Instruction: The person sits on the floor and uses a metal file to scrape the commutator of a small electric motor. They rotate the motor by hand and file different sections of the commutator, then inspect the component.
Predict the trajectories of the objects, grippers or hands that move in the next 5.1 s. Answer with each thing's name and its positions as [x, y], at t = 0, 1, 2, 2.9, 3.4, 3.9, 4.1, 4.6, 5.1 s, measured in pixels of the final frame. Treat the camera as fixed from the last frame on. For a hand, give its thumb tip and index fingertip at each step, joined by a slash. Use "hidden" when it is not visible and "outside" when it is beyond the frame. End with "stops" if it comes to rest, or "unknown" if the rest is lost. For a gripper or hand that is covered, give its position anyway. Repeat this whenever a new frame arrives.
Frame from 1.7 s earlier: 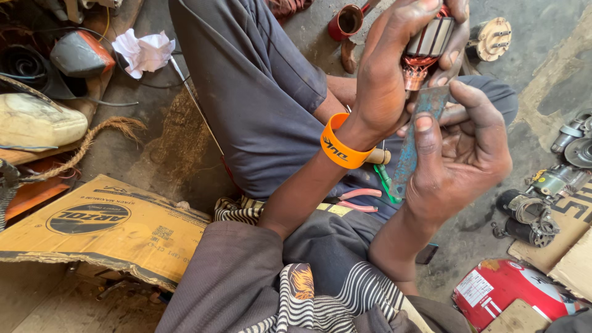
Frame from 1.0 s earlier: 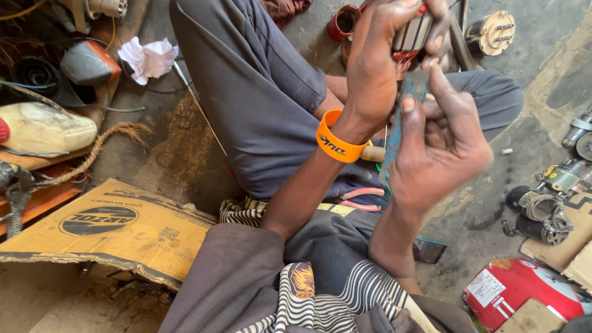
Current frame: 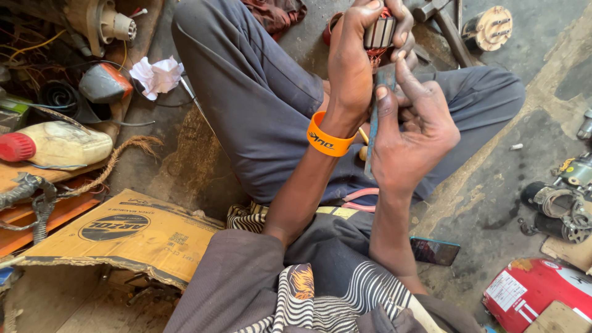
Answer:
small motor armature with copper commutator: [378, 35] [377, 47] [376, 43] [388, 49] [386, 44] [384, 42] [382, 42] [388, 44] [389, 48]
flat blue metal file blade: [376, 120] [393, 137] [376, 128] [375, 123] [375, 120] [382, 126] [379, 126] [377, 124] [382, 122]
left hand: [374, 8]/[397, 21] [373, 11]/[393, 27] [368, 7]/[392, 38] [394, 10]/[409, 41] [390, 9]/[405, 39] [371, 6]/[398, 38] [360, 3]/[406, 34] [374, 13]/[420, 38] [386, 14]/[407, 49]
right hand: [381, 90]/[402, 60] [393, 101]/[408, 72] [383, 95]/[392, 85] [387, 85]/[391, 76] [384, 77]/[386, 74] [391, 92]/[396, 79] [386, 93]/[394, 82] [386, 85]/[388, 78] [394, 78]/[392, 75]

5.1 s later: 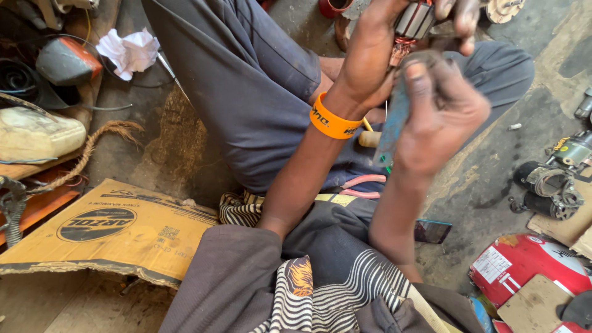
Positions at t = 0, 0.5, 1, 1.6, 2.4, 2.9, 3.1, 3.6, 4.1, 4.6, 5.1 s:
small motor armature with copper commutator: [413, 24] [417, 28] [418, 29] [423, 33] [420, 37] [427, 31] [428, 34] [440, 44] [422, 25] stops
flat blue metal file blade: [398, 111] [406, 122] [403, 121] [408, 122] [407, 123] [405, 122] [405, 123] [416, 124] [451, 117] [425, 110] [413, 116]
left hand: outside/[434, 25] outside/[439, 21] outside/[446, 29] outside/[445, 27] outside/[446, 37] [428, 6]/[454, 25] outside/[451, 29] [465, 1]/[461, 42] outside/[432, 17] outside/[446, 21] outside/[446, 12]
right hand: [416, 60]/[412, 56] [417, 77]/[427, 67] [418, 77]/[425, 69] [426, 74]/[432, 64] [422, 80]/[428, 76] [425, 76]/[436, 57] [423, 77]/[425, 66] [440, 82]/[440, 72] [471, 93]/[464, 74] [429, 87]/[451, 62] [430, 78]/[441, 67]

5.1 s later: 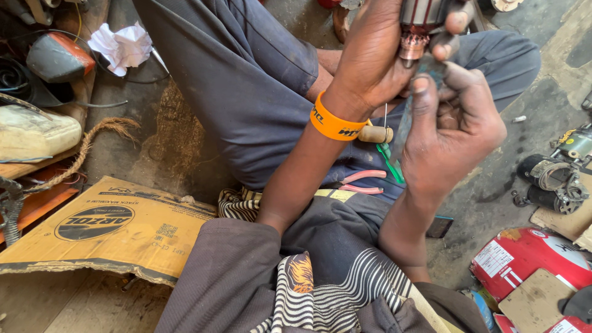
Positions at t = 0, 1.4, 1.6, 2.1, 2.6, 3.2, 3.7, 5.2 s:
small motor armature with copper commutator: [421, 17] [428, 19] [429, 18] [433, 27] [429, 27] [429, 25] [422, 22] [428, 25]
flat blue metal file blade: [408, 113] [396, 113] [398, 111] [453, 119] [414, 117] [403, 111] [400, 111] [424, 133]
left hand: outside/[442, 0] outside outside outside/[488, 9] outside/[488, 5] outside/[476, 14] outside/[467, 10] outside
right hand: [425, 73]/[437, 60] [417, 70]/[416, 66] [418, 67]/[421, 56] [477, 102]/[471, 71] [431, 87]/[442, 75] [424, 71]/[426, 57] [418, 66]/[415, 66] [446, 101]/[442, 81]

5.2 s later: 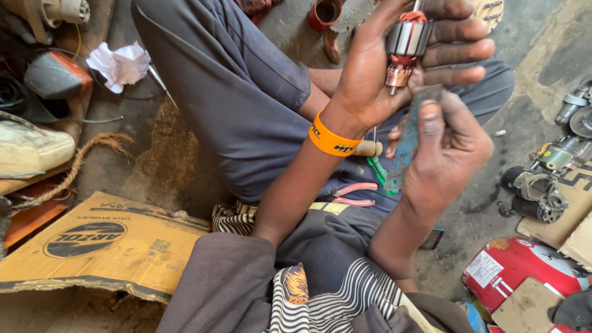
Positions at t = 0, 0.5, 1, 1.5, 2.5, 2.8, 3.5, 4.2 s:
small motor armature with copper commutator: [408, 43] [401, 51] [400, 52] [400, 57] [399, 55] [406, 57] [415, 67] [277, 140]
flat blue metal file blade: [407, 141] [400, 133] [398, 133] [388, 125] [389, 128] [409, 146] [407, 142] [306, 194]
left hand: outside/[459, 14] [421, 25]/[469, 16] [419, 30]/[462, 20] [421, 47]/[451, 37] [417, 39]/[437, 32] [420, 38]/[452, 33] [434, 53]/[469, 48] [278, 124]/[290, 122]
right hand: [426, 111]/[422, 93] [409, 101]/[424, 78] [409, 99]/[414, 87] [401, 92]/[403, 80] [401, 91]/[404, 76] [414, 101]/[410, 85] [418, 108]/[421, 96] [295, 161]/[290, 157]

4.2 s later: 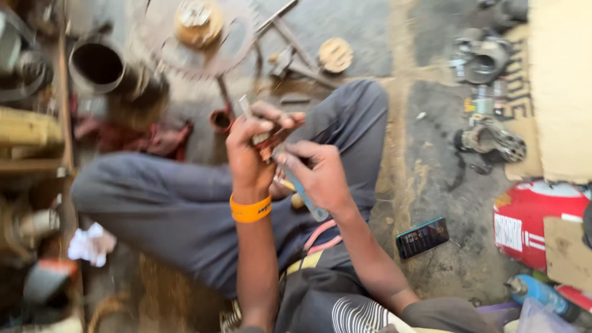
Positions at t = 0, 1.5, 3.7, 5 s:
small motor armature with copper commutator: [262, 141] [107, 150] [361, 43] [359, 51]
flat blue metal file blade: [302, 190] [270, 189] [386, 74] [376, 66]
left hand: [260, 126]/[272, 122] [79, 147]/[80, 139] [359, 19]/[362, 31] [363, 33]/[362, 47]
right hand: [286, 159]/[280, 156] [238, 53]/[242, 32] [386, 54]/[390, 45] [376, 46]/[376, 48]

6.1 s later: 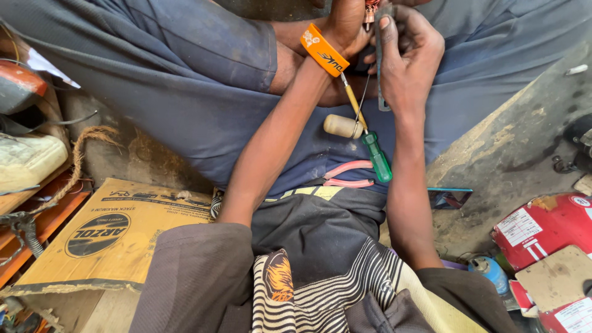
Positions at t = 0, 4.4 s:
flat blue metal file blade: [380, 58] [360, 73]
right hand: [383, 12]/[379, 7] [353, 19]/[351, 25]

